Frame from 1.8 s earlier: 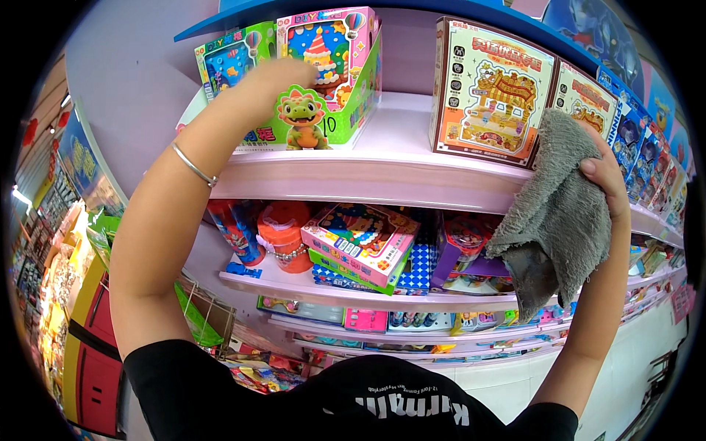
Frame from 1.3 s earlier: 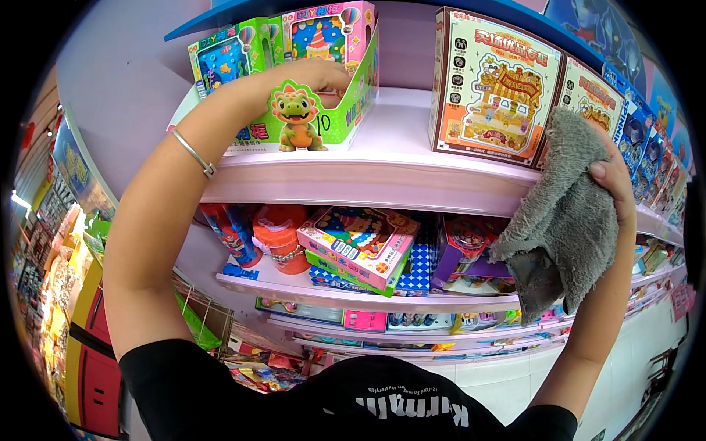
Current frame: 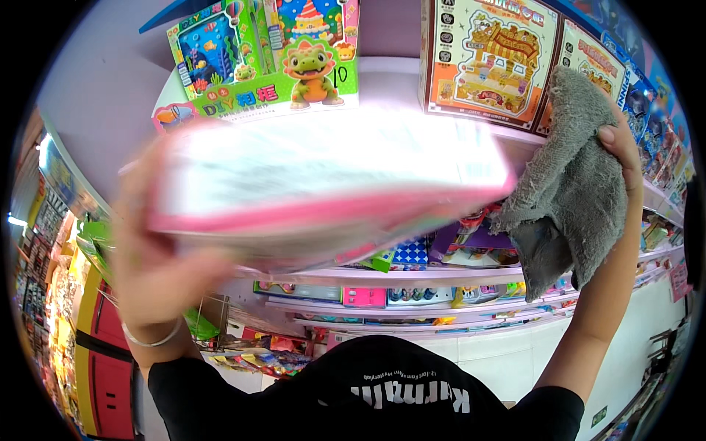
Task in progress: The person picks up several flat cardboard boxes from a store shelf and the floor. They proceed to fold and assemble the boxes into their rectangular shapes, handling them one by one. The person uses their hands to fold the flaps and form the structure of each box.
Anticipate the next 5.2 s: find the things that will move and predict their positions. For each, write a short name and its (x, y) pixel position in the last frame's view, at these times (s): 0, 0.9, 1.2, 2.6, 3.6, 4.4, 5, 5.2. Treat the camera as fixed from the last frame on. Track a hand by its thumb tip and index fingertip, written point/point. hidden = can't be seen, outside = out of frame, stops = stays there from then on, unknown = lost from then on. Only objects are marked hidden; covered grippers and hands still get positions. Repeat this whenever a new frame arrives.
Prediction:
pink cake craft kit box: (325, 193) outside outside (296, 27) stops
green dinosaur craft kit box: (381, 260) (381, 260) (381, 260) (381, 260) (378, 260) (182, 32) (187, 39) (191, 63)
gray cleaning cloth: (568, 187) (552, 182) stops
left hand: (212, 229)/(192, 144) (230, 6)/(235, 3) outside (200, 94)/(205, 91) (357, 292)/(367, 243) (134, 100)/(138, 56) (216, 74)/(230, 51) (272, 75)/(267, 72)
right hand: (605, 130)/(569, 83) (592, 127)/(553, 83) (591, 129)/(556, 85) (596, 129)/(559, 85) (591, 128)/(551, 79) (594, 127)/(556, 84) (593, 125)/(555, 81) (599, 126)/(563, 81)

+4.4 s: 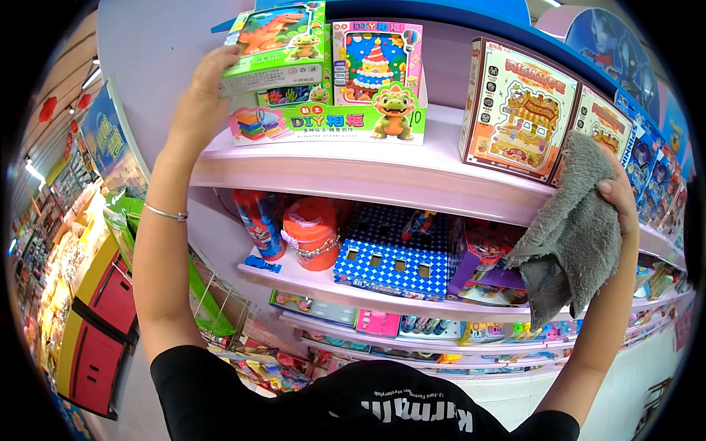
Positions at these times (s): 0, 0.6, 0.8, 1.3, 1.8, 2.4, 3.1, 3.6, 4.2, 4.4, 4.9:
green dinosaur craft kit box: (276, 44) (282, 52) (280, 75) (280, 75) (280, 75) hidden hidden hidden hidden hidden hidden
gray cleaning cloth: (570, 228) (567, 228) (568, 228) (570, 231) (570, 232) (567, 239) (557, 235) (471, 411) (490, 335) (478, 339) (478, 339)
left hand: (222, 91)/(236, 53) (311, 94)/(323, 76) (358, 107)/(348, 102) (394, 294)/(407, 264) (397, 293)/(400, 269) (400, 292)/(400, 275) (363, 421)/(363, 416) outside outside outside outside
right hand: (605, 183)/(580, 145) (604, 181)/(580, 143) (610, 182)/(587, 143) (610, 180)/(587, 140) (610, 178)/(591, 140) (614, 176)/(602, 145) (608, 184)/(613, 157) (490, 393)/(491, 385) (525, 310)/(525, 305) (466, 374)/(469, 366) outside

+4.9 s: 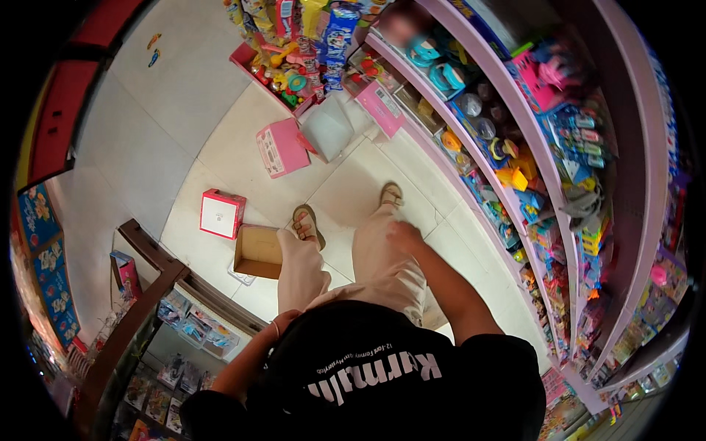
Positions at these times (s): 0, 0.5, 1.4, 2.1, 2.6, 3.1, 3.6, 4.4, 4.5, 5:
pink cartoon cardboard display box: (377, 109) (377, 109) (346, 185) (355, 240) (348, 222) (344, 225) (335, 245) (324, 278) (327, 281) (339, 304)
left hand: (303, 322)/(307, 317) (331, 230)/(329, 224) (338, 248)/(315, 229) (352, 330)/(337, 338) (389, 314)/(385, 311) (344, 309)/(326, 309) (332, 333)/(291, 323) (323, 368)/(313, 354) (323, 376)/(311, 360) (325, 373)/(333, 356)
right hand: (389, 234)/(393, 232) (382, 145)/(380, 138) (389, 201)/(382, 202) (414, 313)/(421, 276) (376, 258)/(383, 220) (388, 293)/(369, 278) (384, 314)/(366, 304) (371, 334)/(360, 307) (370, 333)/(362, 303) (393, 355)/(377, 345)

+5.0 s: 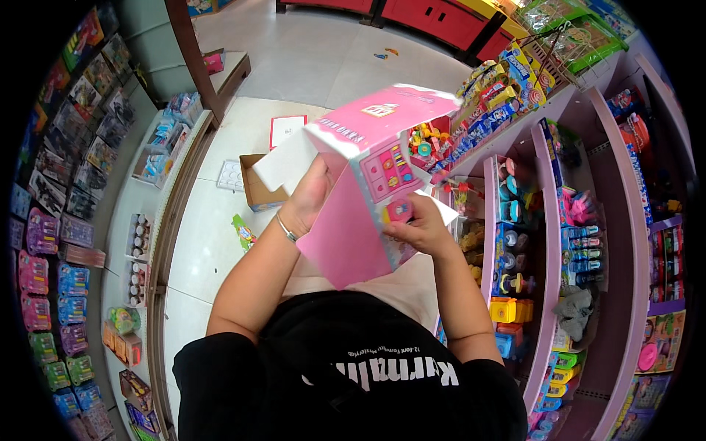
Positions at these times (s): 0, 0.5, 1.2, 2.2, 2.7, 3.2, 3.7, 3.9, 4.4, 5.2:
pink cartoon cardboard display box: (364, 182) (373, 146) (336, 213) (338, 224) stops
orange-red cardboard display box with white base: (404, 187) (404, 187) (404, 187) (402, 187) (410, 171) (407, 200) (412, 188) (400, 179) (383, 178) (393, 170)
left hand: (332, 141)/(370, 139) (323, 139)/(314, 125) (301, 183)/(300, 186) (283, 222)/(280, 216) (309, 214)/(302, 209) (363, 210)/(350, 174) (358, 194)/(340, 161) (349, 197)/(334, 159) (347, 197)/(332, 169) (350, 187)/(308, 138)
right hand: (383, 232)/(381, 207) (385, 202)/(399, 184) (374, 226)/(381, 218) (394, 178)/(396, 179) (447, 177)/(445, 173) (468, 204)/(461, 191) (476, 206)/(455, 189) (437, 209)/(444, 181) (401, 194)/(452, 168) (405, 226)/(415, 191)

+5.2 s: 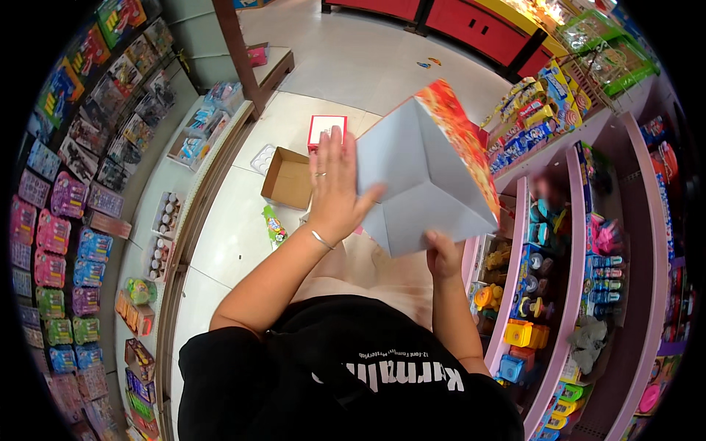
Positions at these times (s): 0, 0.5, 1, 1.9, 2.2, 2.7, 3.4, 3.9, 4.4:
orange-red cardboard display box with white base: (425, 176) (443, 183) (434, 181) (430, 201) (419, 215) (418, 215) (440, 203) (388, 211) (413, 181)
left hand: (382, 189)/(345, 137) (405, 217)/(370, 137) (395, 199)/(358, 133) (399, 189)/(376, 144) (414, 191)/(395, 155) (372, 192)/(374, 154) (333, 168)/(321, 146) (372, 150)/(396, 140) (374, 178)/(383, 170)
right hand: (432, 233)/(445, 200) (439, 260)/(441, 209) (445, 248)/(440, 203) (464, 247)/(443, 198) (466, 223)/(435, 180) (487, 231)/(465, 193) (533, 195)/(519, 177) (511, 168)/(496, 156) (509, 141)/(497, 133)

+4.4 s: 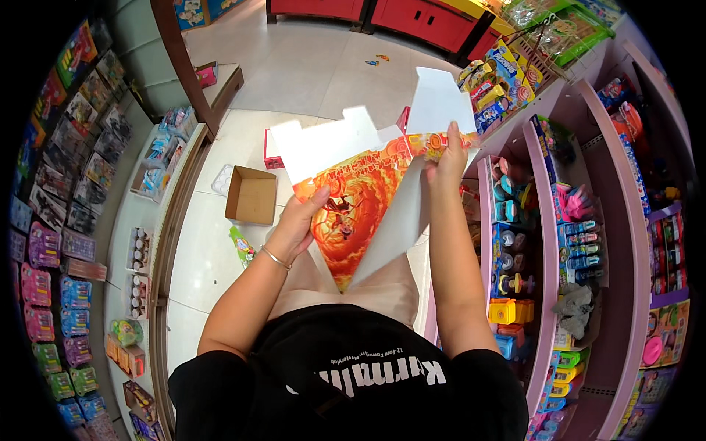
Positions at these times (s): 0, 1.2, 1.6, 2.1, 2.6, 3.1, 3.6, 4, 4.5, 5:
orange-red cardboard display box with white base: (370, 182) (340, 237) (356, 214) (325, 217) stops
green cartoon cardboard display box: (243, 246) (243, 246) (243, 246) (243, 246) (243, 246) (243, 246) (243, 246) (242, 240) (244, 239) (223, 168)
left hand: (325, 187)/(335, 178) (291, 232)/(286, 222) (281, 253)/(275, 237) (285, 250)/(277, 234) (287, 253)/(279, 237) (261, 258)/(259, 258) (255, 280)/(243, 282) (264, 271)/(254, 278) (265, 268)/(261, 272) (232, 206)/(236, 199)
right hand: (459, 128)/(447, 122) (371, 252)/(371, 248) (357, 246)/(355, 251) (351, 258)/(349, 261) (339, 260)/(335, 261) (367, 242)/(365, 240) (369, 229)/(372, 224) (367, 225)/(369, 221) (370, 223)/(370, 221) (335, 214)/(335, 216)

